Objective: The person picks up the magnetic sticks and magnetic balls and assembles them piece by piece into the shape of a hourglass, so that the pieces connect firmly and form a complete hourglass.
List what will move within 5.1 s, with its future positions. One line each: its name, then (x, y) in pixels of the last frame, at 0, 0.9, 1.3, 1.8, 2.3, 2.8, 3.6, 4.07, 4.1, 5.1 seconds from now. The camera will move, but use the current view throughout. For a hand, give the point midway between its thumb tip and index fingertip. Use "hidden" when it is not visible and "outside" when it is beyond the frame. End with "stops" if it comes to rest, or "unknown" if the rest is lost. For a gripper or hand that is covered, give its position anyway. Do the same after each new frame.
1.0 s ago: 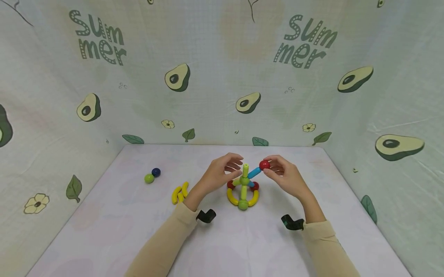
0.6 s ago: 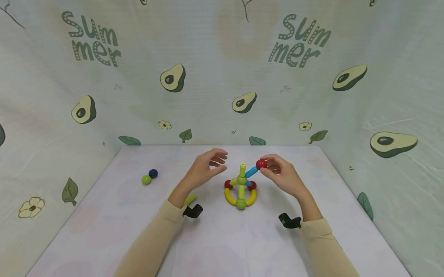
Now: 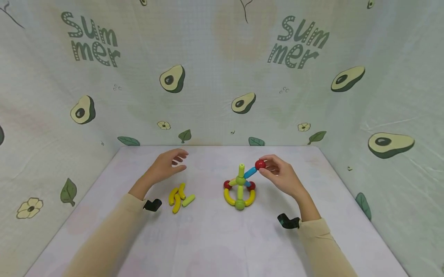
dark blue magnetic ball: (152, 173) (152, 172) (161, 164) (196, 156) (233, 160) (242, 161) stops
left hand: (186, 162) (155, 175) (164, 168) (198, 159) (236, 163) (246, 162) (246, 163) (245, 163) (245, 163) (190, 181)

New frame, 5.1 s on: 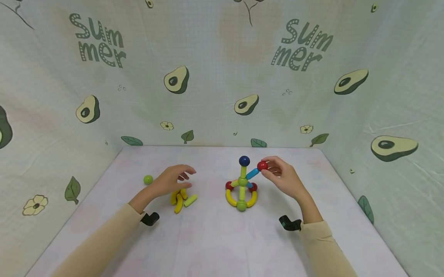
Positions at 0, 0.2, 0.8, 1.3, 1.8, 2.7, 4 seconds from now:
curved yellow magnetic stick: (184, 193) (184, 193) (187, 188) (191, 182) (194, 182) (204, 167) (238, 145)
left hand: (193, 181) (187, 186) (188, 188) (194, 181) (197, 183) (208, 166) (242, 142)

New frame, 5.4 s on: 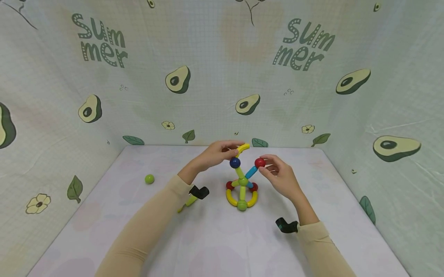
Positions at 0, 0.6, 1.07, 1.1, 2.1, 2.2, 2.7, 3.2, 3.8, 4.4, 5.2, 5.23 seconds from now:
curved yellow magnetic stick: (241, 148) (244, 155) (246, 157) (246, 157) (246, 157) (247, 156) (249, 156) stops
left hand: (243, 148) (245, 153) (247, 156) (247, 156) (243, 162) (243, 162) (244, 160) (245, 160) (234, 158) (206, 184) (198, 201) (199, 201)

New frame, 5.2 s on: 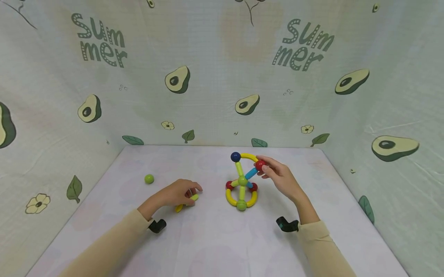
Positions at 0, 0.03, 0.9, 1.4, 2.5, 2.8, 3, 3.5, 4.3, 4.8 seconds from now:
light green straight magnetic stick: (194, 198) (194, 198) (226, 178) (241, 172) stops
left hand: (198, 200) (198, 200) (229, 180) (244, 173) (247, 172) (246, 172) (235, 170) (193, 166) (150, 178) (155, 180)

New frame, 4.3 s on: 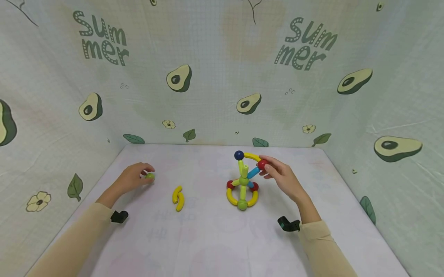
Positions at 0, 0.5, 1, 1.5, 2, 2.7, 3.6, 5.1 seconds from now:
green magnetic ball: (151, 177) (155, 176) (183, 169) (222, 163) (245, 160) stops
left hand: (151, 177) (156, 179) (185, 172) (225, 166) (250, 162) (251, 164) (238, 164) (180, 192)

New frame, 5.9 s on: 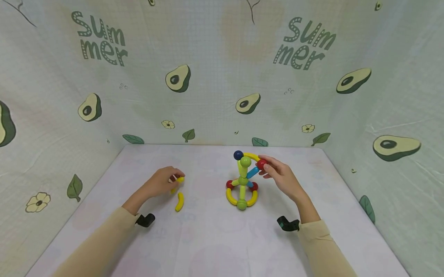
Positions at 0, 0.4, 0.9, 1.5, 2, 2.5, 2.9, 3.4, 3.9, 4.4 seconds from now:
light green straight magnetic stick: (244, 172) (244, 172) (244, 172) (244, 172) (244, 172) (244, 172) (242, 173) (239, 173) (235, 174) (235, 175)
green magnetic ball: (246, 162) (246, 162) (246, 162) (246, 162) (246, 162) (246, 162) (240, 163) (235, 164) (228, 168) (226, 171)
curved yellow magnetic stick: (177, 183) (192, 170) (219, 156) (236, 147) (237, 147) (235, 148) (232, 149) (228, 150) (226, 153) (226, 158)
left hand: (181, 182) (196, 168) (223, 152) (240, 142) (241, 143) (240, 145) (236, 145) (231, 146) (229, 151) (230, 156)

